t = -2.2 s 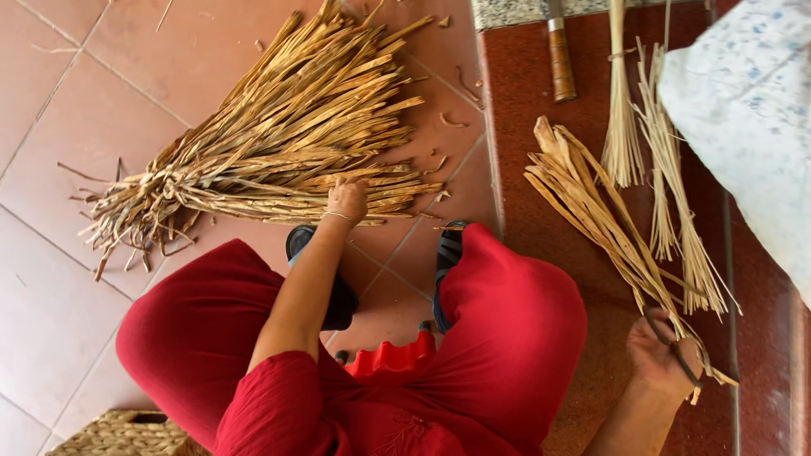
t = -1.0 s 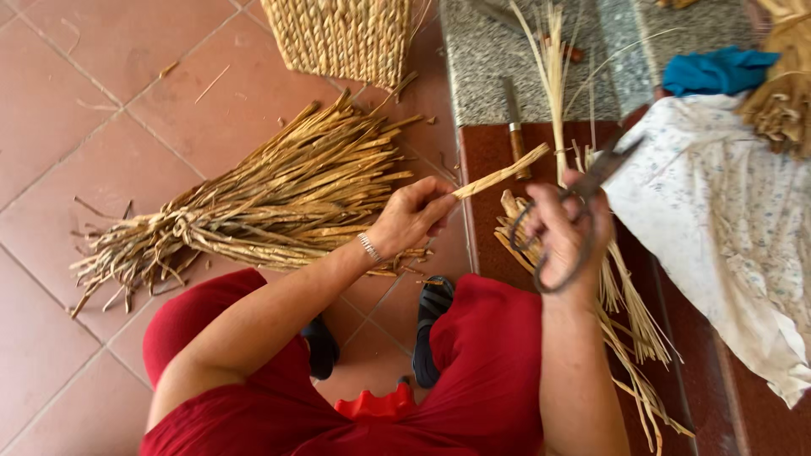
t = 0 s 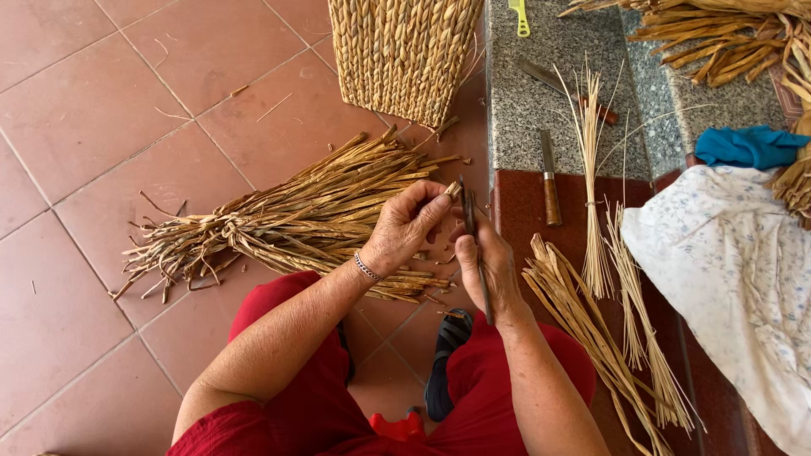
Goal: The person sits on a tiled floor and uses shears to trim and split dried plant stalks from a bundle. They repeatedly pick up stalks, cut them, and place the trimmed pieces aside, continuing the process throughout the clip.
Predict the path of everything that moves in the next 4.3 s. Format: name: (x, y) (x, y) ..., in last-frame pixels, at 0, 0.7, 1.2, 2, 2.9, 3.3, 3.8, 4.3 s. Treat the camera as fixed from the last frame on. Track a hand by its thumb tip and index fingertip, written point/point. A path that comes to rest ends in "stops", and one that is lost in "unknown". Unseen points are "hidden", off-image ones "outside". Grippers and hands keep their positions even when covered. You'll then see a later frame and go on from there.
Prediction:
large dark metal shears: (474, 238) (466, 243) (484, 234) (444, 291) (499, 231) (505, 225) (712, 389) outside
dried tan stalk: (424, 228) (408, 258) (416, 257) (364, 211) (394, 209) (437, 240) (585, 309) (590, 356)
left hand: (445, 201)/(451, 199) (445, 206)/(449, 211) (448, 209)/(453, 208) (343, 126)/(358, 120) (422, 203)/(424, 190) (450, 259)/(450, 247) (478, 258)/(477, 246) (464, 260)/(469, 248)
right hand: (466, 237)/(457, 209) (460, 237)/(453, 221) (451, 237)/(453, 223) (420, 309)/(416, 293) (494, 219)/(477, 229) (481, 215)/(476, 218) (702, 365)/(702, 361) (702, 442)/(690, 447)

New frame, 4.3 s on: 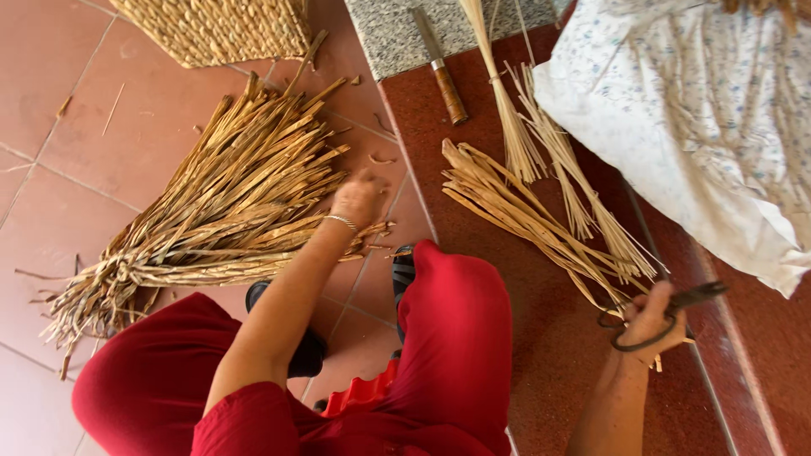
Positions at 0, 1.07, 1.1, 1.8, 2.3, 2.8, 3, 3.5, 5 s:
large dark metal shears: (663, 309) (588, 201) (572, 193) (369, 152) (343, 171) (327, 200) (326, 201) (320, 201) (352, 227)
broad dried golden stalk: hidden (291, 231) (295, 222) (312, 259) (299, 271) (291, 250) (290, 251) (285, 250) (187, 135)
left hand: (386, 197)/(386, 182) (335, 214)/(329, 206) (335, 205)/(329, 195) (313, 194)/(307, 157) (298, 174)/(301, 167) (267, 161)/(277, 155) (266, 158)/(277, 154) (262, 161)/(276, 164) (123, 117)/(170, 107)
right hand: (665, 285)/(656, 292) (611, 184)/(564, 186) (599, 174)/(554, 180) (340, 169)/(339, 162) (309, 177)/(316, 175) (291, 201)/(312, 162) (290, 204)/(314, 162) (288, 204)/(321, 183) (327, 248)/(328, 246)

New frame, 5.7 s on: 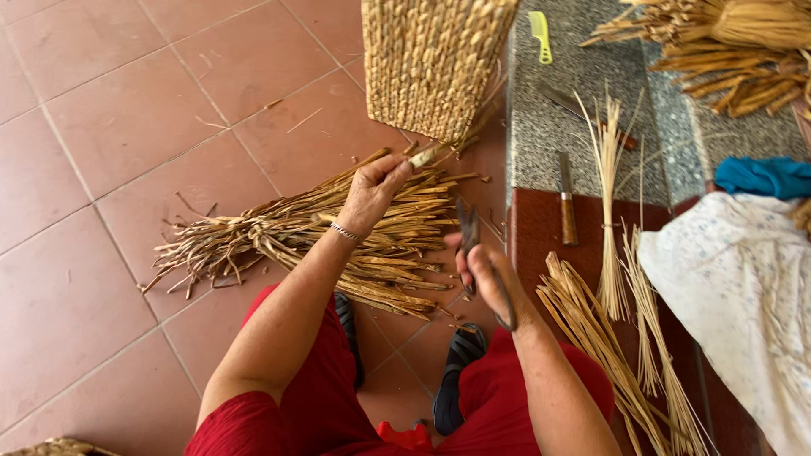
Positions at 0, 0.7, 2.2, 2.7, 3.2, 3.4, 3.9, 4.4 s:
large dark metal shears: (479, 257) (519, 247) outside outside outside (720, 394) (598, 259) (545, 252)
broad dried golden stalk: (399, 171) (416, 211) (606, 400) hidden hidden hidden hidden hidden
twisted dried brown stalk: hidden hidden hidden hidden hidden (400, 264) (531, 251) (479, 283)
left hand: (407, 167)/(415, 164) (440, 207)/(445, 206) (506, 309)/(536, 300) (393, 275)/(394, 278) (399, 282)/(402, 270) (439, 260)/(439, 249) (547, 247)/(555, 239) (501, 265)/(500, 249)
right hand: (478, 253)/(450, 244) (519, 227)/(494, 242) outside outside (756, 440)/(737, 447) (751, 370)/(724, 355) (580, 237)/(567, 245) (508, 247)/(511, 245)

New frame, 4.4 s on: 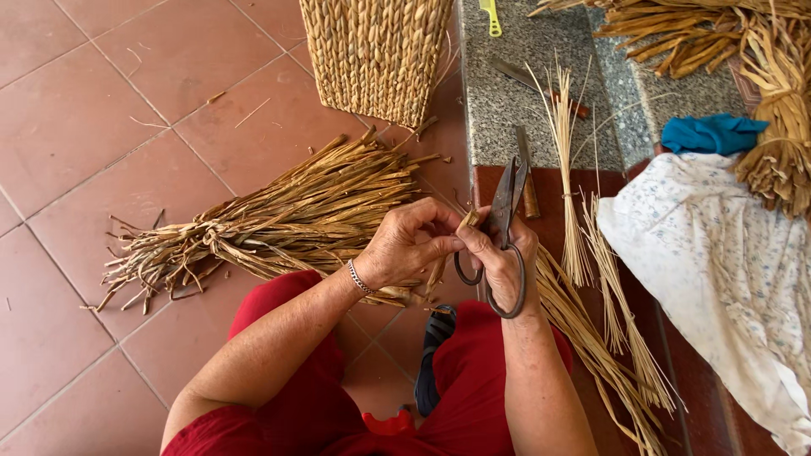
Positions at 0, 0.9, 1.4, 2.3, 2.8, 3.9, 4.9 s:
large dark metal shears: (502, 228) (461, 235) (444, 240) (443, 241) (469, 224) (404, 338) (436, 247)
twisted dried brown stalk: (440, 266) (409, 252) (390, 266) (384, 271) (396, 270) (288, 160) (362, 206)
left hand: (459, 245)/(458, 229) (422, 199)/(425, 192) (419, 199)/(421, 198) (424, 204)/(425, 209) (428, 211)/(430, 213) (270, 123)/(277, 110) (380, 204)/(386, 182)
right hand: (465, 226)/(468, 224) (447, 219)/(434, 210) (431, 230)/(436, 198) (432, 231)/(428, 219) (445, 222)/(442, 222) (419, 345)/(413, 339) (421, 238)/(413, 230)

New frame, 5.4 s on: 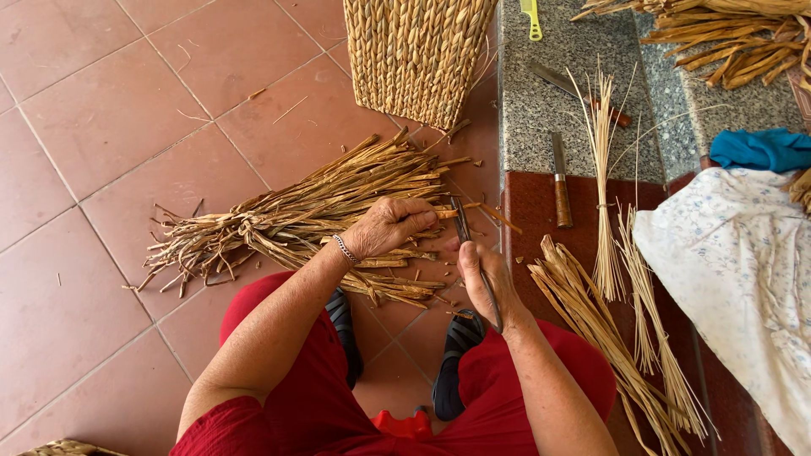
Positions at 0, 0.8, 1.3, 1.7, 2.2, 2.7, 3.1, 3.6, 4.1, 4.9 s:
large dark metal shears: (471, 253) (710, 296) outside outside outside (597, 266) (594, 243) (552, 249) (514, 239) (486, 254)
twisted dried brown stalk: (405, 220) (552, 240) (644, 395) outside hidden hidden hidden hidden hidden hidden
dried brown stalk with pale end: hidden hidden hidden hidden hidden hidden (490, 249) (469, 284) (443, 274) (432, 267)
left hand: (432, 219)/(435, 216) (433, 232)/(438, 226) (497, 250)/(518, 250) (563, 293)/(580, 291) (473, 249)/(482, 243) (400, 284)/(403, 278) (493, 247)/(492, 248) (501, 261)/(494, 246) (475, 239)/(473, 229) (453, 201)/(456, 201)
right hand: (469, 243)/(450, 251) (701, 258)/(701, 271) outside outside (798, 447)/(763, 430) (594, 250)/(573, 254) (566, 227)/(575, 220) (521, 239)/(521, 240) (489, 230)/(487, 230) (471, 238)/(471, 205)

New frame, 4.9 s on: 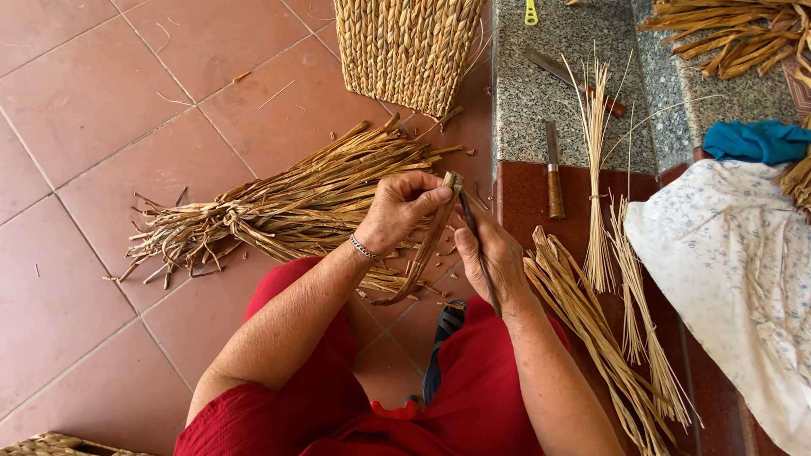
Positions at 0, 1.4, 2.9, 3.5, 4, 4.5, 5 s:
large dark metal shears: (476, 247) (474, 246) (513, 248) (507, 237) (523, 229) (721, 357) outside
dried brown stalk with pale end: (422, 260) (416, 274) (336, 186) (391, 203) (426, 217) (572, 273) (635, 389)
left hand: (444, 192)/(447, 192) (452, 208)/(452, 214) (332, 118)/(340, 107) (418, 195)/(423, 191) (445, 216)/(453, 211) (419, 229)/(415, 225) (542, 269)/(565, 265)
right hand: (462, 231)/(462, 197) (469, 237)/(464, 200) (492, 241)/(506, 228) (503, 222)/(479, 215) (501, 216)/(492, 217) (719, 324)/(713, 330) outside

